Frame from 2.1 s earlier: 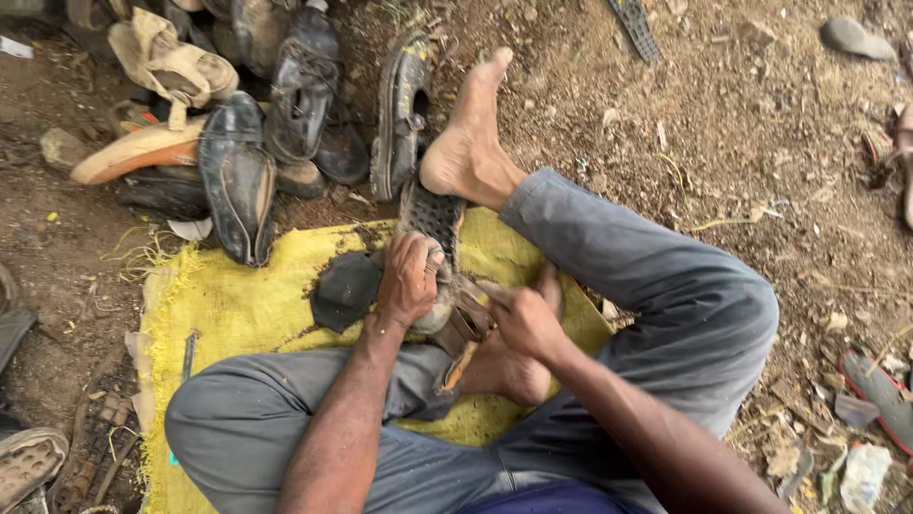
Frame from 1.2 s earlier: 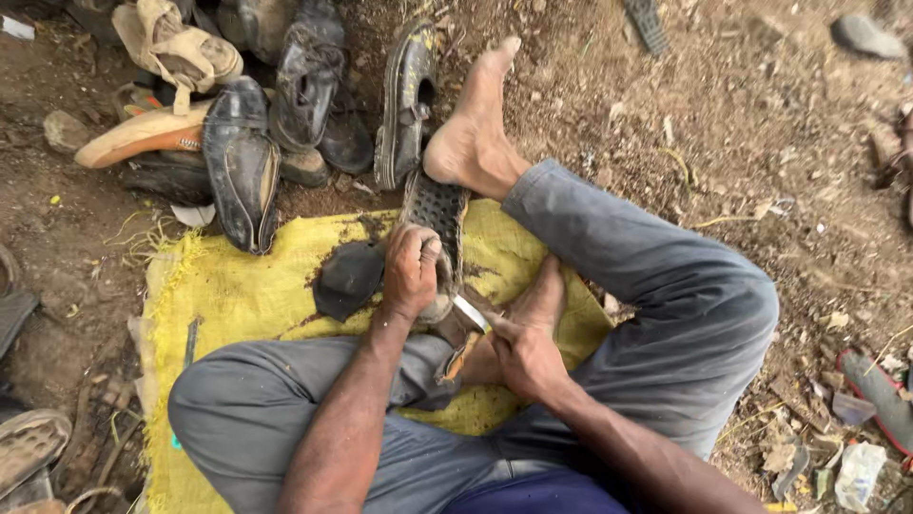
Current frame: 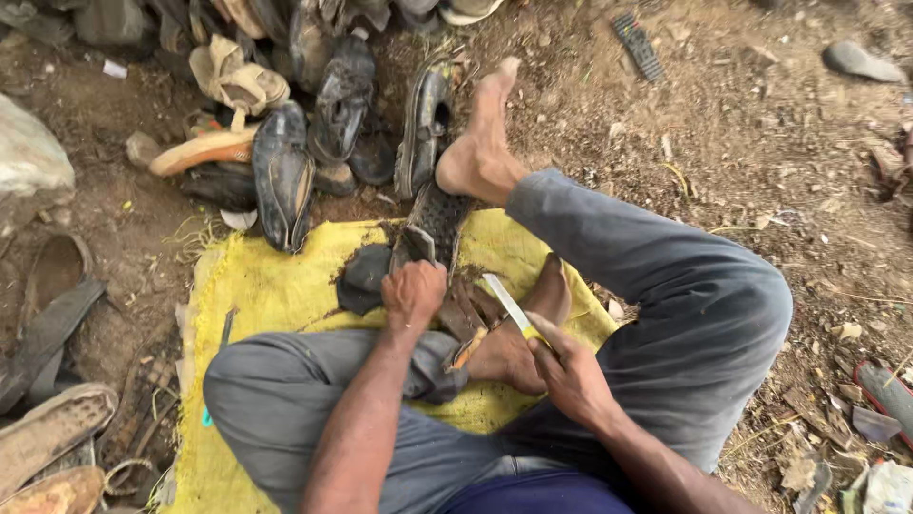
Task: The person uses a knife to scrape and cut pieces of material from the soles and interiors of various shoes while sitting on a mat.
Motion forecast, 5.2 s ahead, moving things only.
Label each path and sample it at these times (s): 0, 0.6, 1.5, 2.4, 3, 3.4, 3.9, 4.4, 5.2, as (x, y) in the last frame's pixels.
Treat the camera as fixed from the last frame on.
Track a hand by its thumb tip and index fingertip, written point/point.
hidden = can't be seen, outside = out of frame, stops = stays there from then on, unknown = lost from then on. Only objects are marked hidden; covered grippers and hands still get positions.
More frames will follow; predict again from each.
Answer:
yellow-handled knife: (516, 314) (484, 254) (472, 278) (479, 262) (463, 249) (474, 278) (498, 267) (422, 218) (487, 233)
green patterned heel piece: (414, 248) (447, 223) (453, 230) (444, 234) (430, 228) (423, 236) (423, 246) (413, 257) (448, 300)
left hand: (442, 265)/(429, 283) (455, 216)/(447, 241) (456, 220)/(449, 252) (440, 232)/(443, 258) (421, 228)/(433, 240) (404, 225)/(414, 215) (423, 258)/(424, 291) (414, 271)/(414, 282) (455, 312)/(452, 308)
right hand: (531, 343)/(524, 314) (496, 270)/(490, 249) (484, 288)/(524, 245) (485, 272)/(489, 254) (470, 267)/(468, 246) (490, 294)/(481, 268) (511, 294)/(508, 268) (454, 244)/(429, 212) (511, 258)/(487, 229)

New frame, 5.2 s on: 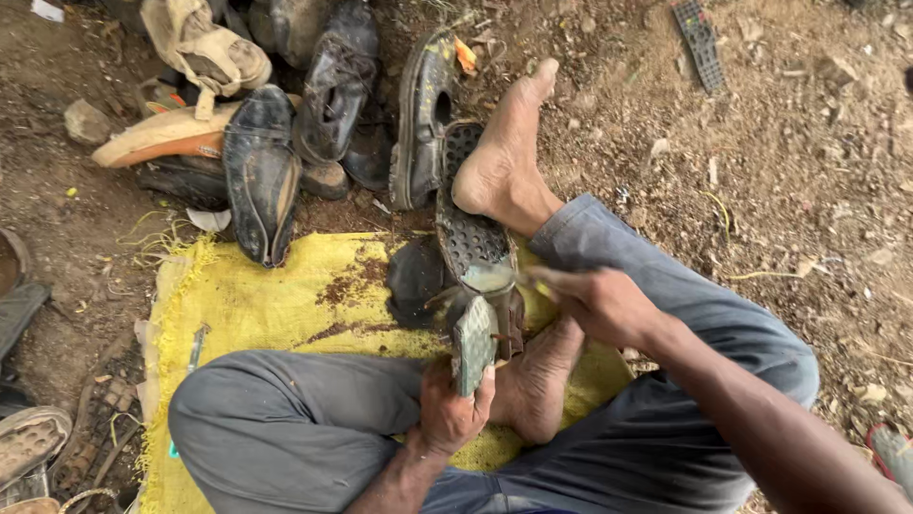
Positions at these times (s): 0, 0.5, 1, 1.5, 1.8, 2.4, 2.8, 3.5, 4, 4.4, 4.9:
yellow-handled knife: (531, 283) (521, 299) (587, 285) (542, 297) (545, 295) (547, 297) (558, 278) (532, 290) outside (654, 259) (596, 266)
green patterned heel piece: (474, 343) (479, 346) (357, 339) (344, 252) (344, 252) (344, 252) (343, 237) (383, 252) hidden hidden hidden
black rubber scrap: (415, 283) (415, 283) (415, 283) (415, 283) (415, 283) (415, 283) (415, 283) (415, 283) (415, 283) (438, 267) (720, 367)
brown leather scrap: (509, 321) (509, 321) (509, 321) (509, 321) (509, 321) (509, 321) (509, 321) (551, 353) (901, 465) hidden hidden
left hand: (488, 371)/(484, 363) (495, 376)/(491, 365) (368, 349)/(396, 345) (500, 291)/(485, 260) (477, 284)/(478, 256) (484, 296)/(483, 275) (354, 242)/(329, 237) (411, 264)/(365, 250) (490, 284)/(467, 246) (455, 280)/(429, 237) (563, 265)/(546, 244)
right hand: (557, 315)/(531, 279) (558, 314)/(527, 287) (617, 323)/(596, 291) (557, 310)/(545, 282) (559, 313)/(544, 288) (558, 316)/(547, 291) (540, 308)/(557, 269) (524, 323)/(539, 287) (901, 337)/(874, 335) (606, 264)/(597, 266) (555, 269)/(552, 278)

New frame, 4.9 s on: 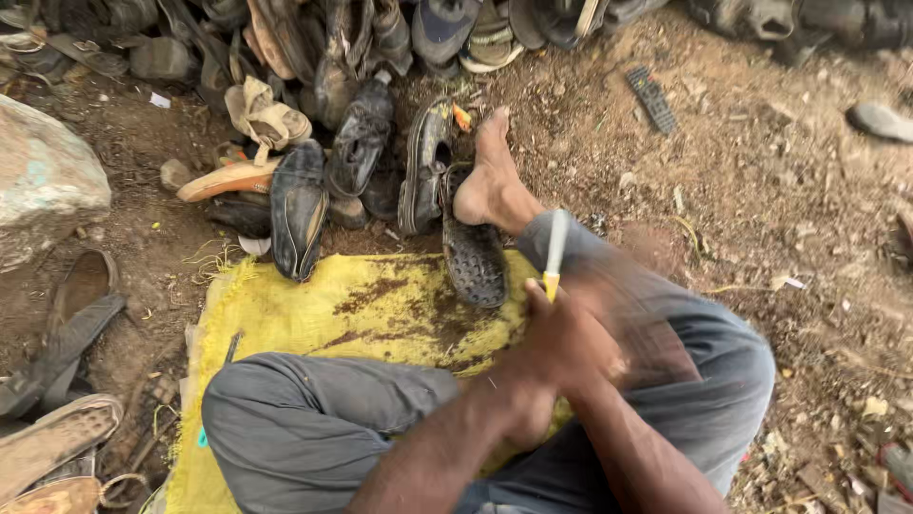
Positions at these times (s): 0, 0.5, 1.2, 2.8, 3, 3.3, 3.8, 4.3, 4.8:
yellow-handled knife: (552, 271) (571, 267) (482, 315) (460, 308) (484, 310) stops
black perforated sole: (472, 246) (439, 288) hidden hidden hidden hidden hidden hidden hidden
black leather slip-on shoe: (298, 210) (298, 210) (292, 186) (401, 303) (359, 279) (334, 270) (366, 248) (409, 264) (388, 262)
left hand: (525, 272)/(515, 259) (418, 293)/(428, 301) (315, 230)/(256, 195) (452, 306)/(419, 290) (392, 268)/(348, 264) (363, 262)/(316, 259) (364, 247)/(355, 249) (407, 284)/(381, 232) (385, 268)/(386, 238)
right hand: (527, 283)/(527, 293) (542, 285)/(536, 290) (480, 309)/(482, 302) (478, 255)/(451, 291) (465, 283)/(465, 251) (473, 208)/(500, 163) (482, 169)/(514, 129) (419, 264)/(420, 276) (396, 268)/(402, 229)

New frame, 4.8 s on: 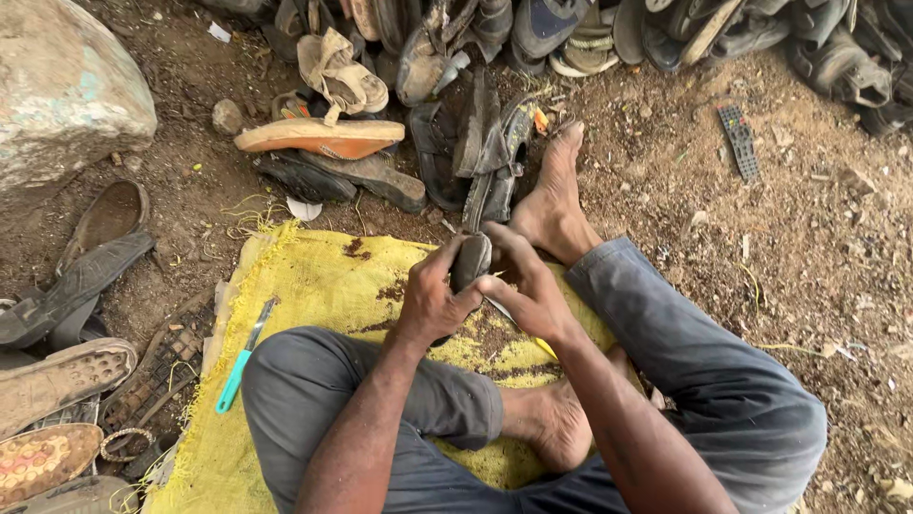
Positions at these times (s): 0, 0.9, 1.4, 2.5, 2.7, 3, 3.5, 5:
black leather slip-on shoe: (469, 266) (481, 280) (435, 245) (451, 282) (451, 279) (491, 287) (467, 277) (508, 275)
red-handled screwdriver: hidden hidden hidden (683, 320) (683, 320) (695, 310) (603, 353) (556, 300)
yellow-orange wedge piece: hidden hidden hidden (703, 305) (703, 305) (719, 320) outside outside
left hand: (481, 277)/(475, 241) (468, 274)/(476, 269) (450, 253)/(439, 216) (410, 234)/(424, 241) (410, 230)/(429, 231) (444, 222)/(478, 242) (406, 213)/(440, 221) (470, 227)/(481, 239)
right hand: (491, 278)/(494, 235) (477, 286)/(498, 276) (371, 314)/(345, 284) (744, 453)/(764, 437) (693, 433)/(716, 409) (745, 319)/(764, 297) (619, 380)/(602, 353) (529, 327)/(540, 286)

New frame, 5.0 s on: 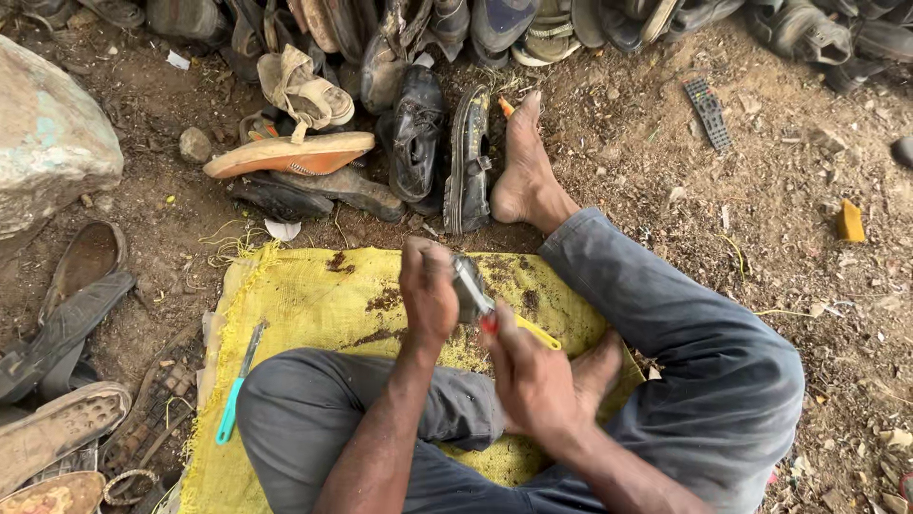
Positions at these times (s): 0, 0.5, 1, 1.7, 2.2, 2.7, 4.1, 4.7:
black leather slip-on shoe: (466, 290) (464, 284) (504, 301) (482, 287) (484, 317) (470, 330) (422, 310) (439, 362)
red-handled screwdriver: (486, 317) (495, 308) (547, 286) (519, 372) stops
left hand: (423, 247)/(438, 257) (458, 251)/(456, 257) (502, 313)/(505, 280) (490, 290)/(488, 232) (488, 310)/(506, 274) (473, 292)/(491, 305) (376, 231)/(388, 269) (207, 236)/(242, 241)
right hand: (489, 339)/(498, 298) (501, 332)/(497, 301) (565, 296)/(542, 273) (471, 280)/(496, 278) (493, 315)/(494, 324) (477, 355)/(511, 351) (410, 338)/(424, 349) (499, 387)/(512, 375)

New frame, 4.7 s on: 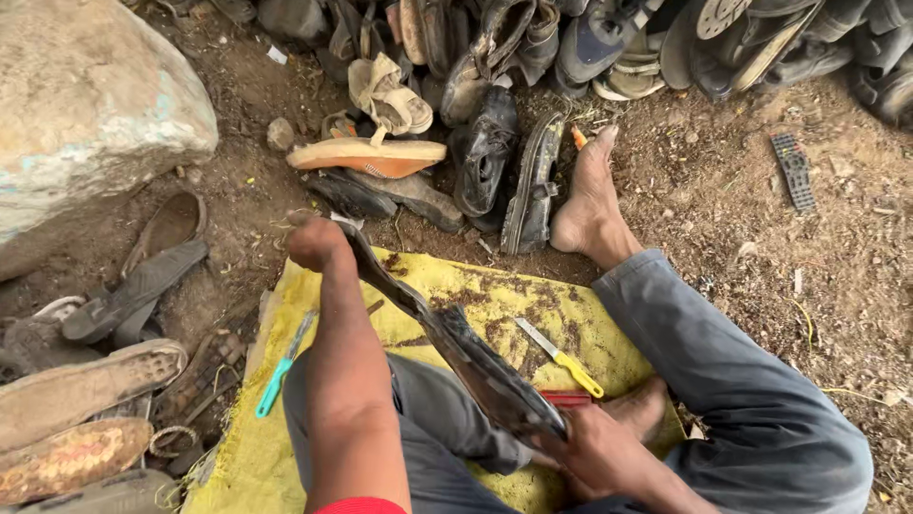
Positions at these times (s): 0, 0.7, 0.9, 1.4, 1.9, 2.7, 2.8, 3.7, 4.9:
black leather slip-on shoe: (485, 374) (781, 387) hidden hidden hidden hidden hidden hidden hidden
thin dark shoe sole: (378, 271) (225, 249) hidden hidden hidden hidden hidden hidden hidden
grey-green flip-flop: (414, 194) (414, 194) (414, 194) (411, 194) (456, 292) (468, 308) (475, 308) (476, 411) (462, 385)
left hand: (286, 217)/(316, 227) (360, 250)/(340, 263) (386, 247)/(362, 257) (418, 182)/(423, 204) (456, 298)/(444, 279) (503, 309)/(484, 266) (512, 310)/(493, 281) (508, 417)/(504, 387) (459, 360)/(467, 361)
right hand: (544, 410)/(557, 400) (732, 317)/(709, 304) (639, 118)/(580, 145) (621, 367)/(619, 335) (586, 339)/(589, 321) (564, 334)/(564, 337) (558, 311)/(555, 302) (523, 388)/(508, 393) (485, 360)/(495, 343)

